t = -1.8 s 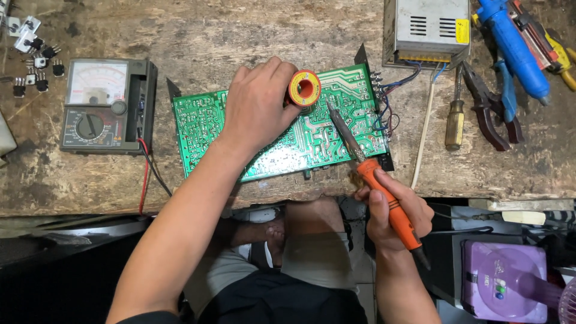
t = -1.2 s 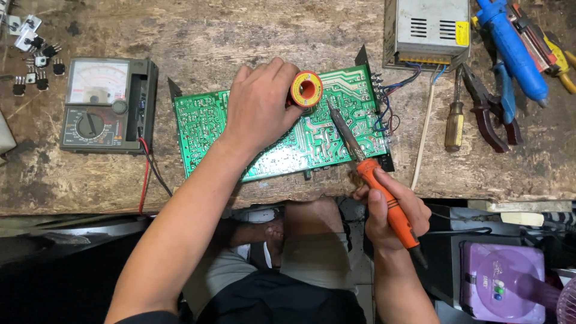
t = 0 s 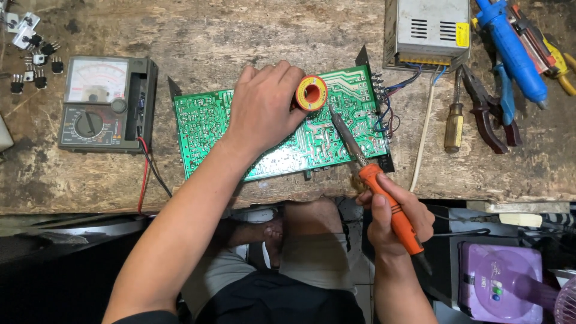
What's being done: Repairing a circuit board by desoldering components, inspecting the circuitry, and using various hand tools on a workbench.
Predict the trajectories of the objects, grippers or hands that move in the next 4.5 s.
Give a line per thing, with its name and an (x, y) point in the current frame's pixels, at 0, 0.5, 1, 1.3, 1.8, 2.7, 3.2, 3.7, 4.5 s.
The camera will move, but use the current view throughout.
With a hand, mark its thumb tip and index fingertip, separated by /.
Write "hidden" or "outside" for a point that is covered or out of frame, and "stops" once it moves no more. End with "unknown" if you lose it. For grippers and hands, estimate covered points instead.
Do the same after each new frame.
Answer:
orange soldering iron: (377, 184) (378, 186) (380, 187) (380, 188) (381, 186) (379, 186) (400, 179) (391, 208) (384, 184)
yellow and red solder spool: (311, 93) (313, 96) (315, 97) (315, 98) (315, 98) (313, 94) (312, 109) (335, 210) (307, 83)
left hand: (312, 103)/(299, 83) (311, 107)/(302, 84) (311, 108)/(303, 86) (313, 109)/(303, 87) (313, 108)/(304, 88) (310, 105)/(301, 84) (318, 130)/(307, 105) (361, 224)/(354, 206) (305, 106)/(292, 75)
right hand: (383, 195)/(382, 181) (381, 197)/(384, 179) (385, 198)/(387, 180) (386, 199)/(388, 180) (387, 199)/(388, 181) (386, 198)/(387, 179) (388, 213)/(399, 188) (370, 225)/(385, 227) (393, 200)/(395, 187)

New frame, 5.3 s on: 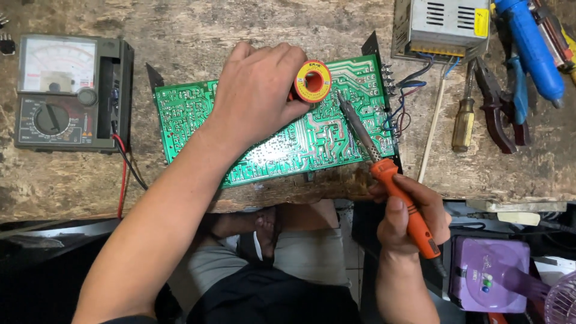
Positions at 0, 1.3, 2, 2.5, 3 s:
orange soldering iron: (389, 178) (393, 182) (395, 184) (395, 187) (396, 190)
yellow and red solder spool: (312, 82) (319, 87) (322, 90) (324, 91) (328, 93)
left hand: (311, 102)/(297, 68) (313, 106)/(304, 74) (314, 111)/(307, 78) (320, 113)/(310, 78) (321, 114)/(313, 79)
right hand: (400, 198)/(402, 179) (408, 202)/(406, 185) (409, 204)/(406, 187) stops

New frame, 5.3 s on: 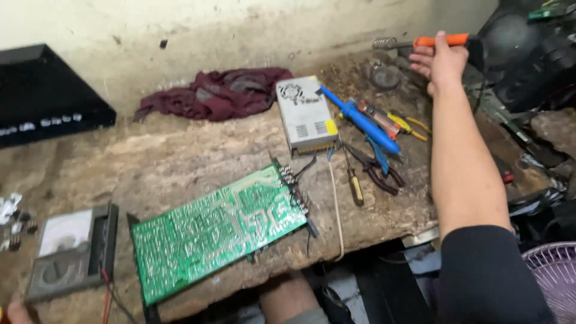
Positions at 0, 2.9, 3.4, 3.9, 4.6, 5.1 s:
cream power plug with cord: hidden outside (458, 273) (454, 266) (432, 276) (417, 283)
left hand: (1, 276)/(3, 283) (284, 318)/(286, 298) unknown
right hand: (441, 32)/(420, 44) outside (452, 284)/(447, 275) (453, 275)/(447, 272) (425, 284)/(421, 283) (413, 289)/(406, 288)

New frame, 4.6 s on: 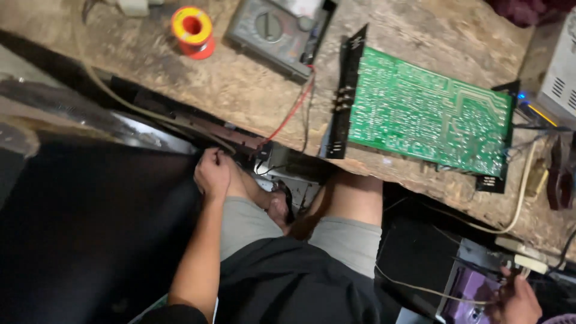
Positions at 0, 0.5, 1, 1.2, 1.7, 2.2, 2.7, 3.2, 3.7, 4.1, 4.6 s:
cream power plug with cord: (524, 273) (511, 269) (504, 266) (506, 266) (520, 271) (527, 270) stops
left hand: (219, 154)/(220, 151) (216, 151)/(216, 148) (214, 150)/(214, 145) (214, 150)/(213, 144) (216, 150)/(215, 149) (221, 155)/(217, 155) (245, 171)/(220, 157) (235, 160)/(190, 170) (219, 171)/(197, 170) (228, 175)/(190, 168) (235, 161)/(194, 171)
right hand: (517, 274)/(505, 269) (506, 271)/(491, 265) (501, 265)/(485, 260) (503, 266)/(485, 261) (513, 269)/(518, 264) (523, 272)/(523, 270) outside (564, 201)/(561, 195) (556, 199)/(551, 192) (553, 199)/(550, 186) (554, 201)/(549, 188)

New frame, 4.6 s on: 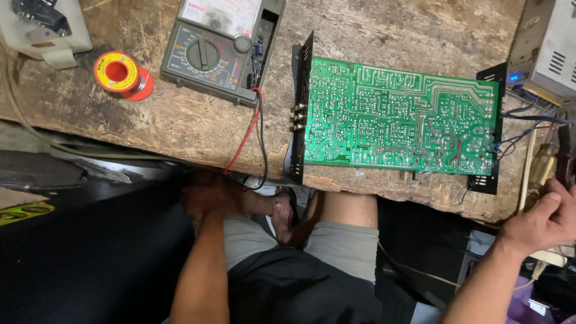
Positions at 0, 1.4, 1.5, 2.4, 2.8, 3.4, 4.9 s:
cream power plug with cord: (538, 269) (548, 271) (546, 271) (436, 242) (403, 231) hidden hidden
left hand: (220, 177)/(180, 193) (235, 211)/(202, 194) (229, 224)/(219, 210) (262, 230)/(243, 232) (256, 237)/(233, 240) (257, 233)/(238, 238) (262, 145)/(262, 160)
right hand: (557, 196)/(551, 181) (549, 277)/(559, 269) (542, 277)/(559, 268) (439, 254)/(449, 244) (408, 237)/(413, 229) (378, 223)/(386, 202) (336, 260)/(324, 242)

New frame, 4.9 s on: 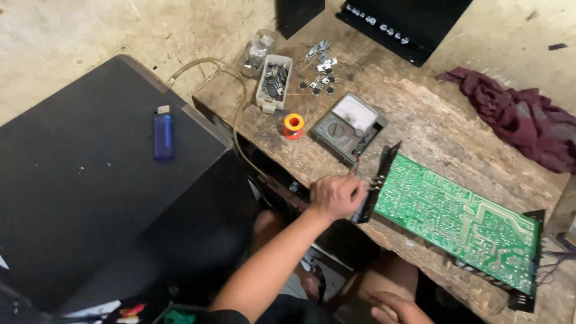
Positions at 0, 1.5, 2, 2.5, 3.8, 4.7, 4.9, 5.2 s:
green circuit board: (456, 221) (456, 221) (456, 221) (456, 221) (456, 221) (490, 220) (513, 181) (491, 163)
small black transistor: (316, 91) (316, 91) hidden hidden outside outside outside outside
left hand: (361, 181)/(355, 193) (358, 180)/(350, 189) (350, 100)/(340, 107) (319, 91)/(308, 89) outside (428, 197)/(412, 201) (448, 131)/(429, 151) (449, 105)/(436, 120)
right hand: (372, 310)/(364, 294) (330, 235)/(325, 225) unknown

